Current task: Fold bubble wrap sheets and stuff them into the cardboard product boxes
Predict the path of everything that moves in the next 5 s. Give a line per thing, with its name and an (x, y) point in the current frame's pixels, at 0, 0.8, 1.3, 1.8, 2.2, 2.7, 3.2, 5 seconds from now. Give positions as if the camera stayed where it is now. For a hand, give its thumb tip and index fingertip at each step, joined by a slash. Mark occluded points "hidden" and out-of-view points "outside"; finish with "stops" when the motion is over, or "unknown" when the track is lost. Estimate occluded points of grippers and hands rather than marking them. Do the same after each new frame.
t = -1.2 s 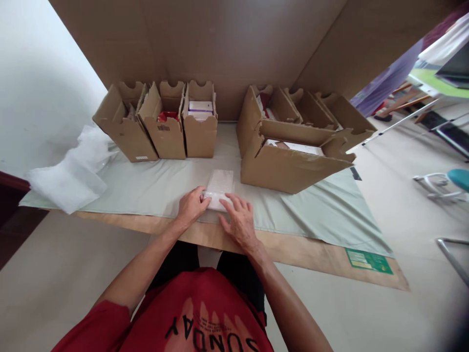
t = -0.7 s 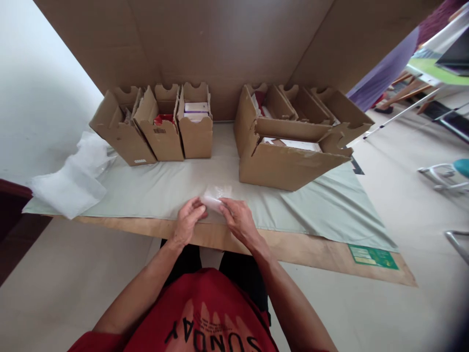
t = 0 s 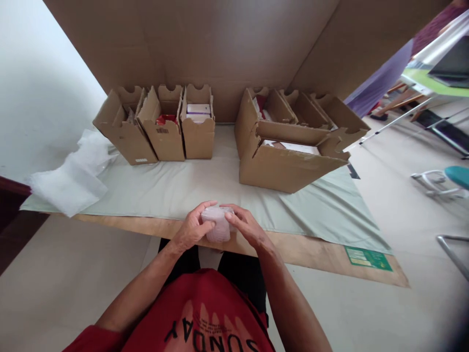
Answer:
bubble wrap sheet: (216, 223) (282, 173) (270, 129) (271, 136) (265, 146) (265, 145) (265, 145) hidden
cardboard box with white and brown carton: (287, 160) (287, 160) (287, 160) (287, 160) (287, 160) (287, 160) (293, 160) (228, 163)
left hand: (215, 221)/(217, 203) (217, 220)/(215, 200) (212, 218)/(216, 212) (222, 215)/(227, 210) (225, 213)/(230, 209) (226, 200)/(231, 190) unknown
right hand: (225, 212)/(218, 208) (293, 172)/(296, 168) (280, 127)/(285, 118) (274, 138)/(278, 130) (263, 147)/(261, 148) (344, 130)/(343, 123) (322, 163)/(320, 159) (259, 150)/(253, 138)

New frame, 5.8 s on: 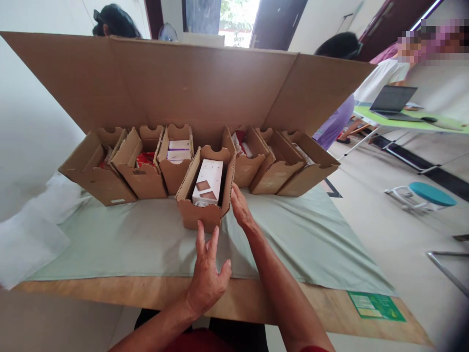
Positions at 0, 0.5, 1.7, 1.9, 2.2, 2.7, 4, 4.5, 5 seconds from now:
cardboard box with white and brown carton: (207, 191) (203, 189) (211, 164) (212, 164) (213, 165) (211, 158) stops
cardboard box with white and purple cartons: (177, 156) (177, 156) (177, 156) (177, 156) (177, 156) (177, 156) (235, 239) (267, 196) (261, 196)
left hand: (221, 257)/(217, 226) (224, 259)/(221, 228) (205, 200)/(197, 181) (205, 197)/(195, 178) (210, 201)/(200, 180) (209, 215)/(206, 195) (189, 254)/(181, 226) (229, 221)/(216, 190) (91, 240)/(84, 232)
right hand: (229, 188)/(223, 177) (225, 194)/(221, 179) (251, 174)/(251, 168) (241, 173)/(238, 158) (225, 171)/(224, 168) (218, 171)/(216, 161) (288, 283)/(283, 249) (272, 216)/(282, 206) unknown

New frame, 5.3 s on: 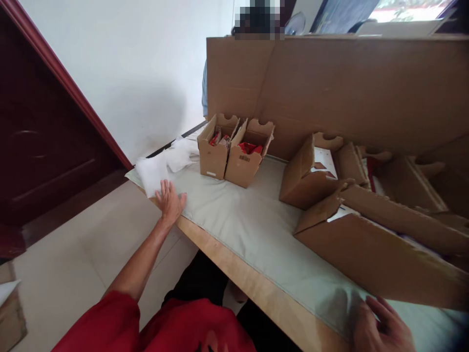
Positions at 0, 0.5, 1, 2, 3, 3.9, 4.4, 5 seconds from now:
bubble wrap sheet: (154, 175) (259, 249) (255, 263) (253, 264) (255, 265) (259, 256) stops
left hand: (184, 195)/(173, 183) (241, 315)/(253, 317) (230, 262)/(229, 265) (248, 253)/(251, 234) (239, 276)/(247, 253) (227, 250)/(230, 245) (218, 252)/(230, 232) (231, 234)/(229, 234)
right hand: (364, 301)/(359, 294) (336, 314)/(332, 302) (297, 284)/(298, 272) (261, 266)/(270, 250) (270, 335)/(286, 299) (287, 286)/(285, 281) (289, 281)/(284, 278) (287, 280)/(294, 267)

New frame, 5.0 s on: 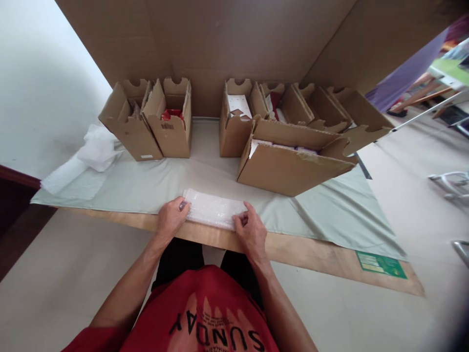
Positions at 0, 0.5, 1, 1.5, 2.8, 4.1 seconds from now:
bubble wrap sheet: (213, 209) (213, 209) (217, 211) (216, 209) (214, 217) (300, 144)
left hand: (187, 204)/(186, 204) (187, 203)/(185, 190) (210, 215)/(210, 200) (210, 216)/(210, 200) (187, 201)/(183, 196) (264, 135)/(267, 141)
right hand: (238, 216)/(242, 203) (239, 213)/(244, 202) (241, 211)/(244, 200) (232, 218)/(225, 209) (237, 215)/(238, 212) (329, 145)/(324, 144)

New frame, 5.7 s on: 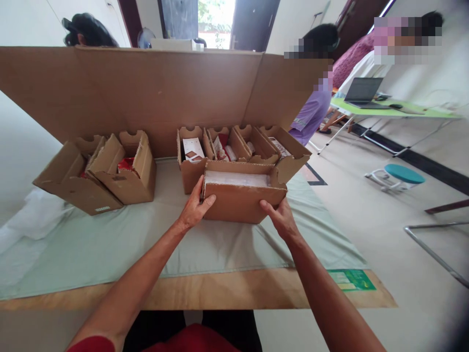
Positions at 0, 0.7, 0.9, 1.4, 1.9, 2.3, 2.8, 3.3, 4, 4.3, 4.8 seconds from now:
cardboard box with white and purple cartons: (238, 195) (175, 222) (209, 238) (223, 250) (142, 209) (142, 205) (158, 183) (162, 160) (158, 158) stops
bubble wrap sheet: (236, 179) (170, 211) (201, 231) (213, 240) (135, 203) (140, 199) (156, 175) (160, 151) stops
cardboard box with red packets: (126, 169) (126, 169) (126, 169) (126, 169) (126, 169) (126, 169) (126, 169) (126, 169) (124, 167) (122, 166) (127, 195)
left hand: (215, 195)/(204, 174) (137, 248)/(122, 214) (159, 273)/(136, 229) (182, 285)/(155, 243) (149, 266)/(110, 243) (159, 271)/(136, 248) (186, 237)/(171, 211) (183, 209)/(174, 189) (160, 248)/(163, 238) (155, 247)/(159, 238) (113, 260)/(106, 247)
right hand: (260, 198)/(265, 187) (199, 248)/(220, 207) (223, 262)/(242, 231) (243, 262)/(256, 237) (168, 199)/(175, 170) (169, 201)/(170, 181) (183, 200)/(181, 193) (187, 206)/(185, 201) (135, 173)/(134, 162) (131, 178)/(127, 156) (144, 200)/(142, 200)

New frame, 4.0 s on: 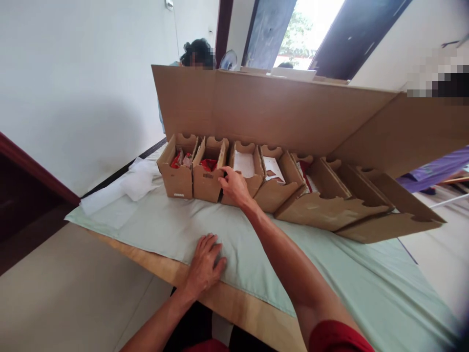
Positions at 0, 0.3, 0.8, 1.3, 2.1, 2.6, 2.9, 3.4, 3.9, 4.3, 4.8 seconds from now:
cardboard box with red packets: (209, 170) (209, 170) (216, 199) (280, 259) (291, 231) (294, 225) (302, 225) stops
bubble wrap sheet: (141, 179) (141, 179) (141, 179) (141, 179) (141, 179) (141, 179) (141, 179) (140, 178) (169, 218) (230, 288) (232, 285)
left hand: (221, 257)/(224, 247) (216, 253)/(220, 246) (189, 251)/(184, 236) (222, 272)/(212, 244) (247, 248)/(236, 224) (243, 251)/(237, 227) (249, 253)/(241, 223) (148, 202)/(143, 192) (139, 239)/(143, 223) (206, 256)/(211, 249) (243, 286)/(232, 260)
right hand: (220, 180)/(219, 169) (217, 183)/(219, 163) (233, 209)/(228, 207) (357, 281)/(345, 264) (320, 261)/(303, 251) (311, 258)/(306, 252) (304, 255)/(309, 257) (305, 254)/(311, 257) unknown

